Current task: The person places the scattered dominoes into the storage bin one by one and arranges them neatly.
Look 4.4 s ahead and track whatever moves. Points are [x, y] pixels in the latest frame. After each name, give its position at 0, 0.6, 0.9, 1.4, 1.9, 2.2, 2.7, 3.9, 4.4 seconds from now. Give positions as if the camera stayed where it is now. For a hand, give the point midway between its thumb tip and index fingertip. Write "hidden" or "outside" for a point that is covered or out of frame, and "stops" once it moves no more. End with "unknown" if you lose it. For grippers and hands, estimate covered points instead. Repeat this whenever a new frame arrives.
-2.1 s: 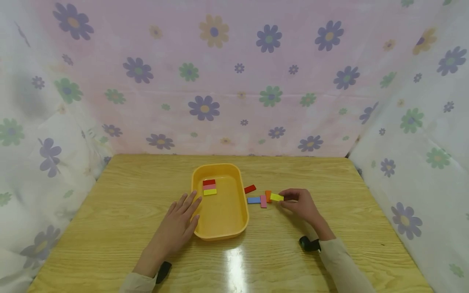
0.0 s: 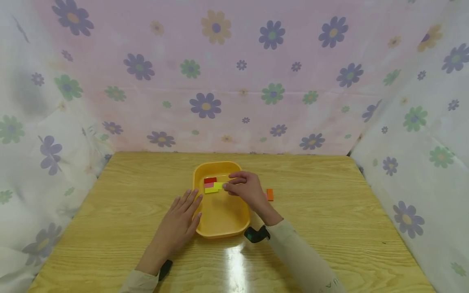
yellow domino: [221, 186] [214, 192] [213, 197] stops
right hand: [221, 182] [212, 186] [212, 191] [213, 190] [214, 190] [213, 190] [213, 190] [246, 177] [264, 187]

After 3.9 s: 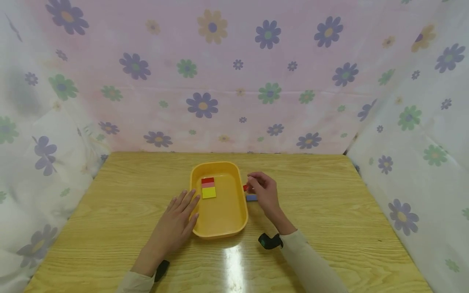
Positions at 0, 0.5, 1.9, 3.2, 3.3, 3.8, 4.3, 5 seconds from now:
orange domino: [267, 194] [267, 194] [269, 197] [270, 194] [269, 195] [260, 198] [248, 202] [225, 199]
right hand: [243, 177] [261, 186] [265, 198] [267, 196] [266, 196] [260, 194] [249, 197] [226, 195]

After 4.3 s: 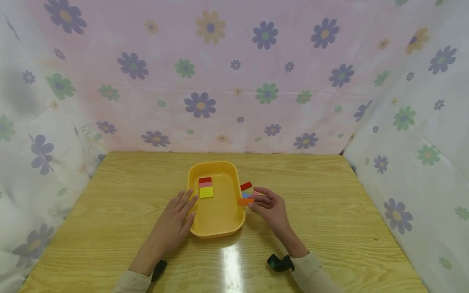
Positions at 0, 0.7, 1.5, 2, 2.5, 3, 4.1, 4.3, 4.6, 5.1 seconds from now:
orange domino: [245, 201] [222, 199] [214, 203] [209, 205] [207, 201] stops
right hand: [246, 196] [223, 194] [213, 195] [210, 198] [209, 196] [208, 194] [209, 194] [210, 195] [211, 191] [238, 188]

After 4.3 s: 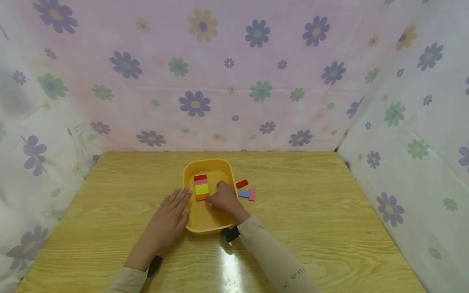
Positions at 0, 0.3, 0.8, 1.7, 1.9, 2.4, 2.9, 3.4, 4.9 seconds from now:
pink domino: [252, 195] [252, 195] [252, 195] [252, 195] [252, 195] [250, 200] [250, 201] [250, 199] [228, 198]
right hand: [206, 193] [207, 189] [234, 186] [251, 191] [249, 190] [247, 198] [247, 202] [246, 200] [229, 194]

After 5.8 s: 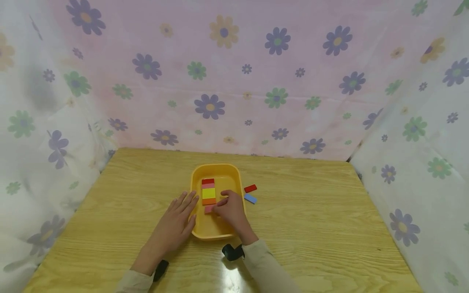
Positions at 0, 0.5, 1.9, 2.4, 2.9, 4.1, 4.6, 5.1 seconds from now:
right hand: [212, 202] [213, 202] [213, 200] [215, 194] [245, 191] [248, 201] stops

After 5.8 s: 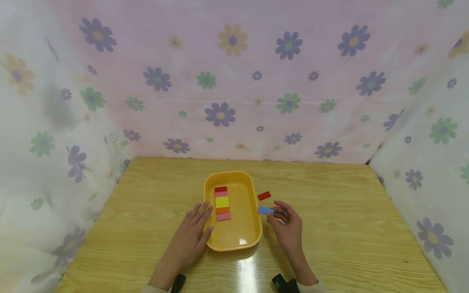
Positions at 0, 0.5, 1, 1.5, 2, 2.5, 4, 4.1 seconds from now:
blue domino: [266, 211] [257, 211] [242, 212] [230, 213] [227, 219] stops
right hand: [266, 208] [257, 207] [242, 206] [230, 206] [228, 210] [231, 210] [230, 205] [231, 203]

